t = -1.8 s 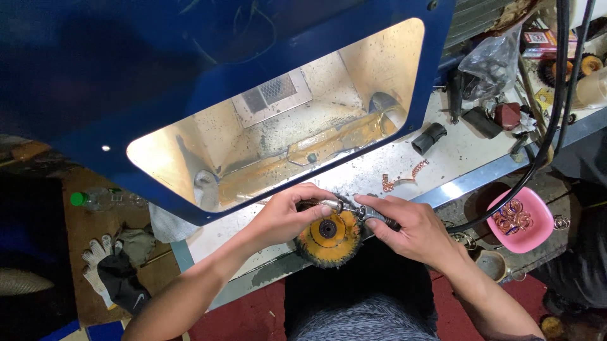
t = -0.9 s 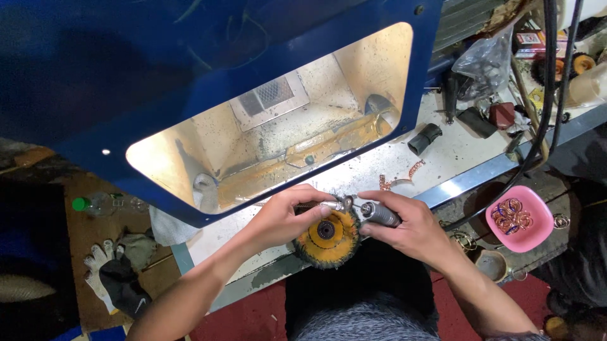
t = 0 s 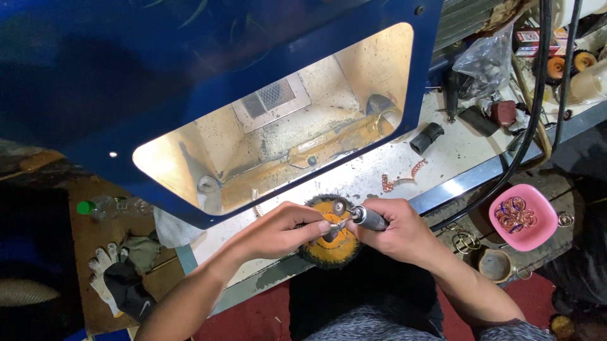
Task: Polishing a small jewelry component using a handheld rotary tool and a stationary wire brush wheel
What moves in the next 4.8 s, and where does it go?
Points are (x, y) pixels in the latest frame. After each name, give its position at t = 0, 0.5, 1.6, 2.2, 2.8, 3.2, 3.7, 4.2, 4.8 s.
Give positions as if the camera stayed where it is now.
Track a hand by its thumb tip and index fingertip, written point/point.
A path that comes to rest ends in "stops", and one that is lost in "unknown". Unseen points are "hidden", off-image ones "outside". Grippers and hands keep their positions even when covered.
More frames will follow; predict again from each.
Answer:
handheld rotary tool: (369, 219) (367, 196) (347, 177) (393, 224) (387, 226) (387, 226) (393, 225) (388, 223) (355, 178)
silver metal link band: (318, 225) (325, 219) (321, 216) (326, 218) (324, 217) (324, 216) (326, 216) (323, 215) (317, 215)
left hand: (329, 225)/(319, 245) (326, 229)/(329, 220) (311, 167)/(310, 163) (338, 223)/(338, 219) (331, 220)/(333, 217) (331, 221)/(333, 218) (331, 221)/(334, 218) (332, 222)/(336, 217) (302, 171)/(306, 159)
right hand: (354, 227)/(360, 230) (356, 206)/(356, 186) (343, 180)/(347, 162) (389, 230)/(383, 211) (383, 235)/(376, 216) (384, 234)/(374, 214) (390, 232)/(381, 215) (384, 231)/(375, 214) (354, 183)/(350, 164)

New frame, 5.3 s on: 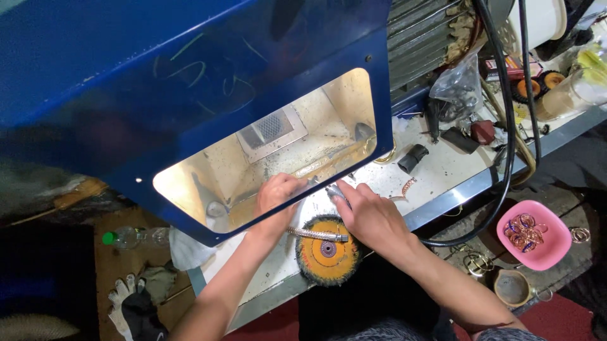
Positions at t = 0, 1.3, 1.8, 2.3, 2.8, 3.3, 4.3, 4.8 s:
handheld rotary tool: (340, 196) (378, 233) (367, 251) (357, 257) (385, 224) (362, 223) (388, 227) (401, 215)
silver metal link band: (316, 234) (330, 236) (326, 256) (319, 271) (342, 230) (323, 229) (352, 211) (351, 214)
left hand: (307, 194)/(308, 190) (346, 244)/(340, 224) (339, 262)/(324, 245) (330, 279)/(315, 267) (330, 245)/(329, 231) (331, 240)/(333, 223) (330, 223)/(339, 215) (332, 229)/(335, 218)
right hand: (337, 200)/(339, 185) (357, 246)/(358, 235) (343, 262)/(342, 252) (334, 269)/(330, 254) (364, 233)/(364, 221) (346, 232)/(348, 228) (379, 228)/(371, 211) (380, 225)/(379, 196)

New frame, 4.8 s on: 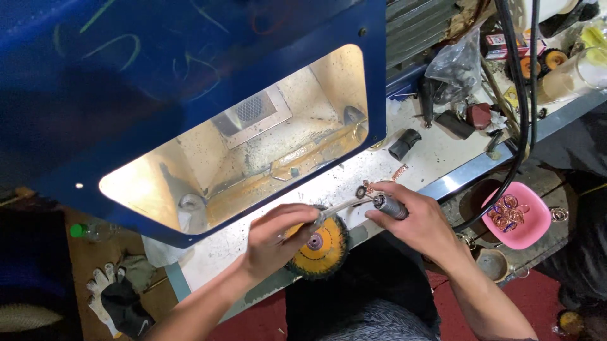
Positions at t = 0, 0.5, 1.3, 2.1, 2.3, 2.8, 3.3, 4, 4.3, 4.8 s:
handheld rotary tool: (389, 206) (390, 207) (372, 223) (376, 211) (389, 221) (385, 224) stops
silver metal link band: (337, 208) (266, 244) (282, 215) (278, 214) (276, 214) stops
left hand: (316, 224)/(319, 214) (267, 275)/(253, 268) (325, 233)/(337, 224) (336, 230)/(342, 221) (335, 230)/(341, 221) (334, 226)/(340, 218) stops
right hand: (367, 216)/(367, 185) (373, 216)/(373, 191) (355, 234)/(354, 217) (361, 216)/(358, 211) (382, 219)/(369, 205) (379, 222)/(362, 205) (376, 225)/(360, 208) stops

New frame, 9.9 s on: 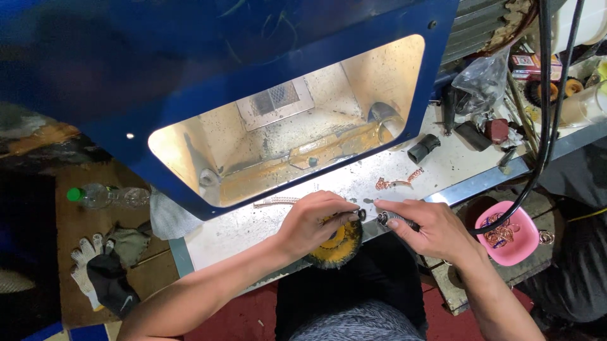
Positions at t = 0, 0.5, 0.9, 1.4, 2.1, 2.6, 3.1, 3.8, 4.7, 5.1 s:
handheld rotary tool: (396, 221) (395, 219) (401, 219) (368, 219) (356, 190) (346, 178) (345, 177) (381, 219) (372, 218) (371, 218)
silver metal link band: (289, 201) (290, 200) (305, 208) (311, 208) (314, 214) (304, 220) (304, 220) (325, 214) stops
left hand: (351, 217)/(359, 210) (351, 218)/(360, 210) (343, 212)/(351, 202) (341, 221)/(340, 200) (323, 217)/(314, 216) (306, 165)/(310, 159) (309, 165)/(309, 160) (322, 221)/(324, 217) stops
right hand: (389, 217)/(373, 200) (389, 217)/(372, 200) (379, 229)/(374, 200) (347, 226)/(347, 223) (346, 197)/(345, 186) (340, 183)/(344, 166) (340, 180)/(346, 164) (376, 227)/(368, 209) (367, 225)/(360, 210) (367, 224)/(359, 209)

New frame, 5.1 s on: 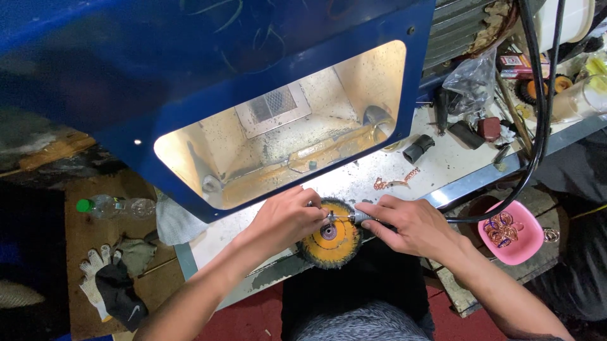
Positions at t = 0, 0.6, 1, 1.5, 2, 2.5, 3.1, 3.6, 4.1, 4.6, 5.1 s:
handheld rotary tool: (368, 217) (367, 217) (368, 216) (368, 216) (370, 220) (368, 220) (385, 209) (378, 222) (375, 223) (376, 224) (369, 226)
right hand: (365, 223)/(357, 210) (364, 223)/(356, 208) (365, 222)/(356, 207) (367, 223)/(357, 208) (367, 226)/(357, 211) (367, 227)/(356, 213) (377, 215)/(371, 197) (376, 230)/(373, 203) (371, 227)/(372, 202) (371, 231)/(374, 207) (364, 234)/(372, 209)

